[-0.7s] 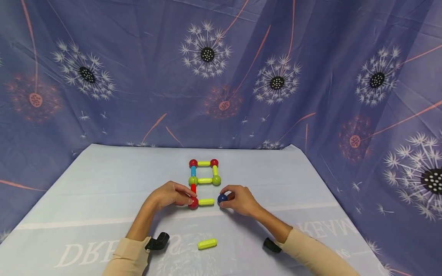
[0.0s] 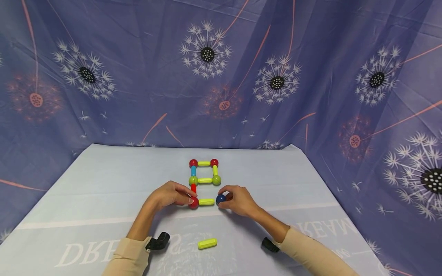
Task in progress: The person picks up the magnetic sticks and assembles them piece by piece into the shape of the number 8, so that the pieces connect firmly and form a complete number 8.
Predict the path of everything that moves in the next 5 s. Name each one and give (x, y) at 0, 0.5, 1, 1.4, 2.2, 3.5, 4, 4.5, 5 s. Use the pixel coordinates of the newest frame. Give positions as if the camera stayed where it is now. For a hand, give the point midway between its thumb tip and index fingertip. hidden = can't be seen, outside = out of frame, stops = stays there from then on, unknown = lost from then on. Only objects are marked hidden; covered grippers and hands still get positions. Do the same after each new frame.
yellow-green magnetic stick: (207, 244) (207, 244) (207, 244) (207, 244) (207, 244) (207, 234) (212, 205) (218, 187) (218, 187)
right hand: (218, 202) (217, 203) (217, 202) (216, 202) (203, 242) (204, 239) (208, 207) (215, 188) (216, 185)

